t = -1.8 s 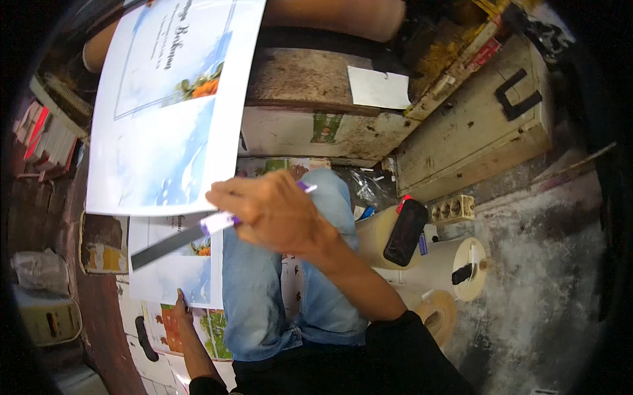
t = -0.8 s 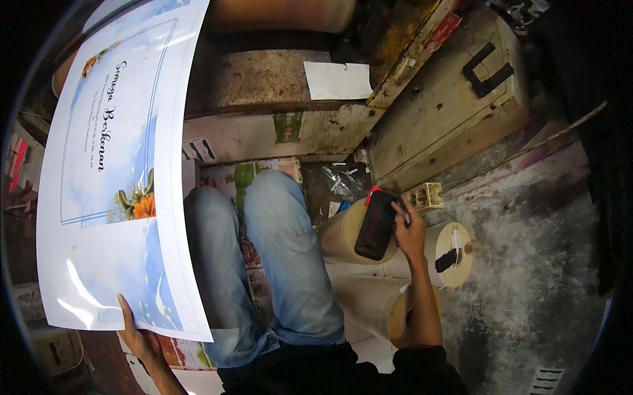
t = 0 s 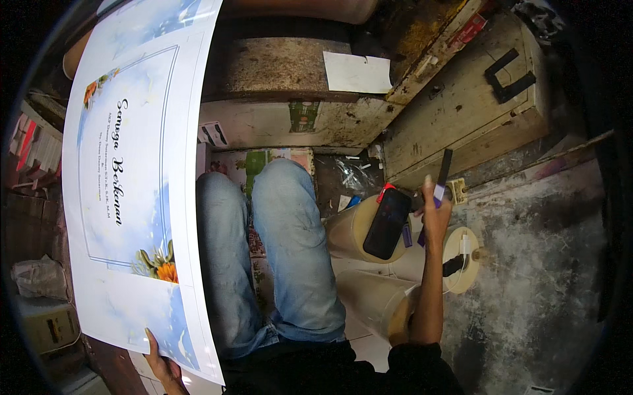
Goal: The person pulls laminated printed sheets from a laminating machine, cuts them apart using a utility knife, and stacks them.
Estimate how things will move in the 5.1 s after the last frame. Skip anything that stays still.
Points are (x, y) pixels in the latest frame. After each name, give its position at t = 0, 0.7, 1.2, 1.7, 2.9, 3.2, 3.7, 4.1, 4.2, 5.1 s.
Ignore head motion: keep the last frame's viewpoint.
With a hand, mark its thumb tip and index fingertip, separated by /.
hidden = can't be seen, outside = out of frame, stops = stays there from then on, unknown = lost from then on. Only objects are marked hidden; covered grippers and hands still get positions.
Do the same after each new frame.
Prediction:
purple utility knife: (438, 196) (227, 71) (215, 71) (176, 217) outside (383, 356) (389, 347) (403, 337) (392, 341) (400, 323)
laminated blue floral sheet: (133, 207) (132, 222) (131, 221) (158, 322) hidden hidden hidden hidden hidden hidden
laminated blue floral sheet: (156, 20) (156, 20) (153, 25) (127, 152) (160, 351) (134, 277) (145, 309) (143, 304) (146, 308) (159, 318)
left hand: (148, 334)/(150, 323) (163, 348)/(161, 338) (167, 353)/(164, 341) (176, 383)/(170, 376) outside/(170, 383) (172, 391)/(170, 375) outside/(185, 394) outside/(178, 391) stops
right hand: (425, 182)/(427, 187) (219, 61)/(219, 59) (216, 59)/(190, 56) (185, 221)/(171, 219) outside (381, 361)/(383, 353) (387, 350)/(389, 341) (401, 345)/(396, 336) (390, 343)/(387, 329) (397, 322)/(396, 310)

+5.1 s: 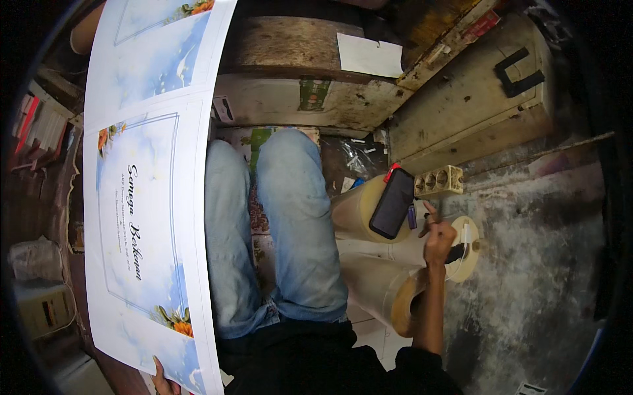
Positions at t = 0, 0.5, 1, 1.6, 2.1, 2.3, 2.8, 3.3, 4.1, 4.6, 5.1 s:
purple utility knife: (428, 223) (252, 149) (264, 133) (236, 59) (230, 159) (228, 220) outside (277, 2) (257, 10) (255, 25) (247, 88)
laminated blue floral sheet: (146, 247) (174, 256) (180, 267) (179, 278) (145, 222) (96, 209) hidden hidden hidden hidden hidden
laminated blue floral sheet: (158, 49) (158, 49) (158, 49) (147, 15) (119, 34) (117, 30) (144, 77) (140, 91) (131, 129) (130, 104) (130, 104)
left hand: (154, 359)/(154, 349) (176, 375)/(172, 367) (184, 388)/(174, 380) (198, 386)/(189, 380) (143, 247)/(143, 249) (128, 229)/(148, 196) (183, 250)/(179, 246) (189, 280)/(184, 274) (169, 234)/(168, 236) (217, 217)/(166, 224) (212, 183)/(184, 165)
right hand: (425, 222)/(422, 208) (253, 138)/(249, 135) (254, 147)/(250, 142) (241, 62)/(212, 47) (239, 164)/(195, 132) (238, 217)/(190, 197) outside outside/(257, 2) (229, 17)/(231, 22) (224, 45)/(226, 55) (219, 108)/(218, 120)

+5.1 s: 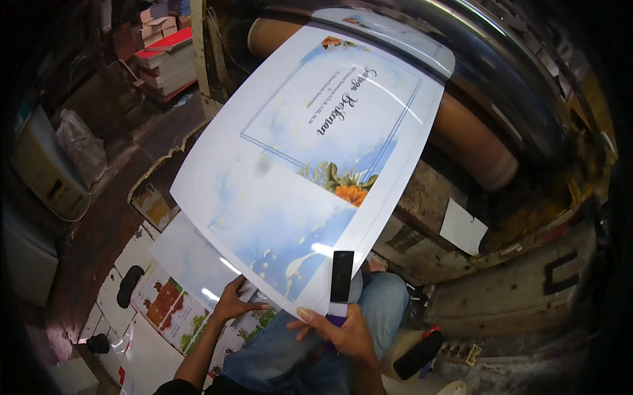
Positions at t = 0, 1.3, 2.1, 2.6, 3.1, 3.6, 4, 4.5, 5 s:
purple utility knife: (338, 304) (436, 155) (402, 180) (408, 203) (398, 236) (362, 290) (424, 210) (439, 148) (429, 140)
laminated blue floral sheet: (312, 158) (293, 184) (222, 262) (217, 236) (187, 245) stops
laminated blue floral sheet: hidden (373, 61) (349, 98) (333, 108) (338, 132) (312, 149) (314, 145) (317, 143) (320, 145)
left hand: (262, 312)/(247, 273) (209, 318)/(208, 306) (169, 337)/(164, 325) (193, 287)/(184, 281) (240, 316)/(199, 291) (274, 228)/(272, 214) (267, 252)/(261, 248) (255, 279)/(249, 278) (240, 302)/(236, 290)
right hand: (306, 312)/(299, 312) (430, 133)/(422, 146) (382, 169)/(382, 171) (383, 189)/(380, 195) (364, 245)/(363, 244) (348, 325)/(333, 308) (426, 230)/(408, 210) (443, 136)/(435, 139) (430, 127)/(426, 131)

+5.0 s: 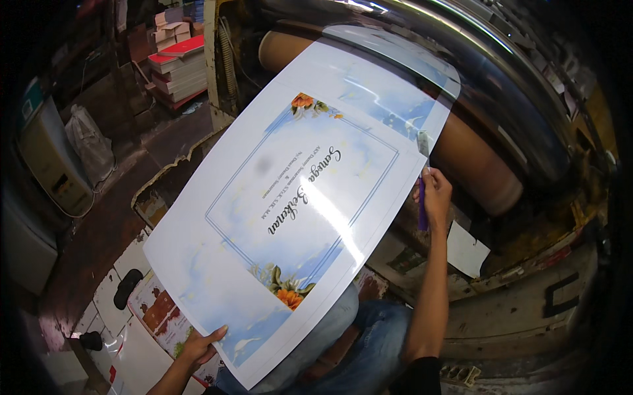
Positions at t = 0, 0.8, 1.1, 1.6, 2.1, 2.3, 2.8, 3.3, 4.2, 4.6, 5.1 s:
purple utility knife: (423, 183) (388, 166) (403, 169) (400, 209) (388, 217) (390, 242) (405, 207) (484, 140) (471, 107) (457, 125) (394, 165)
laminated blue floral sheet: (287, 217) (261, 217) (242, 240) (241, 226) (231, 225) stops
laminated blue floral sheet: (381, 84) (361, 74) (389, 86) (381, 94) (380, 82) (400, 82) (376, 85) (354, 117) (336, 146) (294, 189) (188, 257)
laminated blue floral sheet: hidden hidden hidden hidden hidden hidden hidden (436, 25) (428, 26) (413, 35) (318, 45)
left hand: (223, 330)/(221, 317) (192, 328)/(183, 315) (176, 339)/(170, 325) (203, 298)/(198, 291) (230, 320)/(193, 288) (247, 316)/(201, 284) (311, 209)/(304, 204) (298, 230)/(287, 225) (265, 281)/(249, 269) (189, 319)/(186, 303) (139, 323)/(138, 313)
right hand: (425, 169)/(422, 172) (396, 173)/(386, 156) (417, 183)/(407, 168) (413, 218)/(404, 201) (400, 224)/(392, 212) (402, 236)/(392, 228) (422, 225)/(406, 219) (486, 131)/(482, 131) (459, 85)/(454, 94) (433, 115)/(435, 121) (360, 159)/(361, 169)

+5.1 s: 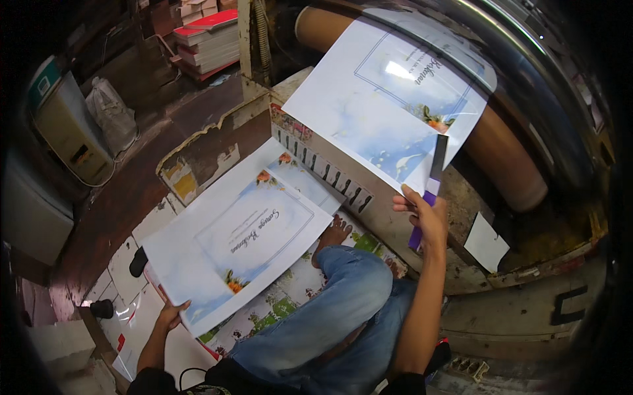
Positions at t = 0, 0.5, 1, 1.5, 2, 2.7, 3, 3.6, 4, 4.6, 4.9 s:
purple utility knife: (430, 193) (381, 247) (389, 259) (491, 247) (533, 195) (351, 36) (443, 15) (488, 120) (391, 239) (355, 275) (330, 281)
laminated blue floral sheet: (235, 242) (253, 227) (212, 236) (212, 236) (212, 236) hidden hidden hidden hidden hidden hidden
laminated blue floral sheet: (391, 104) (357, 190) (397, 183) (380, 74) (95, 24) (118, 109) (317, 41) (369, 157) (261, 266) (250, 251) (240, 253)
laminated blue floral sheet: hidden hidden hidden hidden hidden (341, 17) (341, 17) (452, 53) (372, 161) (351, 195) (334, 200)
left hand: (189, 304)/(186, 295) (240, 279)/(224, 274) (294, 286)/(277, 259) (322, 154)/(314, 151) (56, 190)/(78, 178) (75, 245)/(88, 247) (205, 118)/(194, 135) (294, 243)/(277, 235) (199, 325)/(196, 318) (214, 289)/(209, 284) (217, 281)/(206, 278)
right hand: (406, 186)/(404, 190) (367, 244)/(365, 245) (380, 275)/(374, 263) (495, 260)/(475, 248) (556, 110)/(518, 110) (358, 21)/(358, 26) (440, 6)/(435, 12) (485, 116)/(483, 98) (397, 241)/(388, 229) (361, 283)/(356, 270) (341, 288)/(339, 276)

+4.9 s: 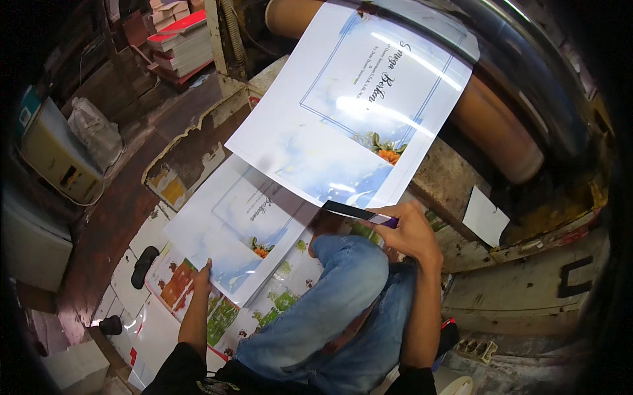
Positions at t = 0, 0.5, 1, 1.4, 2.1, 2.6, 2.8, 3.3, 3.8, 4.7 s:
purple utility knife: (364, 215) (318, 269) (307, 301) (461, 130) (441, 144) (440, 170) (447, 175) (434, 193) (422, 216) (465, 181)
laminated blue floral sheet: (240, 225) (219, 242) (219, 242) (219, 242) (219, 242) (219, 242) (219, 242) hidden hidden hidden
laminated blue floral sheet: (356, 109) (336, 138) (316, 158) (310, 173) (289, 207) (246, 232) (241, 232) (251, 208) (243, 220) (243, 220)
laminated blue floral sheet: hidden hidden (405, 40) (405, 40) (379, 60) (396, 73) (386, 76) (388, 53) (394, 74) (349, 131)
left hand: (214, 259)/(202, 258) (262, 302)/(220, 273) (270, 270)/(261, 256) (263, 293)/(255, 276) (236, 325)/(232, 309) (193, 318)/(189, 305) (202, 301)/(197, 293) (229, 273)/(213, 268) (275, 293)/(241, 258) (290, 245)/(285, 240)
right hand: (381, 224)/(374, 208) (341, 271)/(339, 265) (327, 298)/(308, 285) (462, 118)/(456, 119) (416, 128)/(421, 127) (426, 151)/(426, 158) (428, 161)/(426, 167) (408, 189)/(417, 203) (388, 239)/(390, 234) (466, 174)/(461, 165)

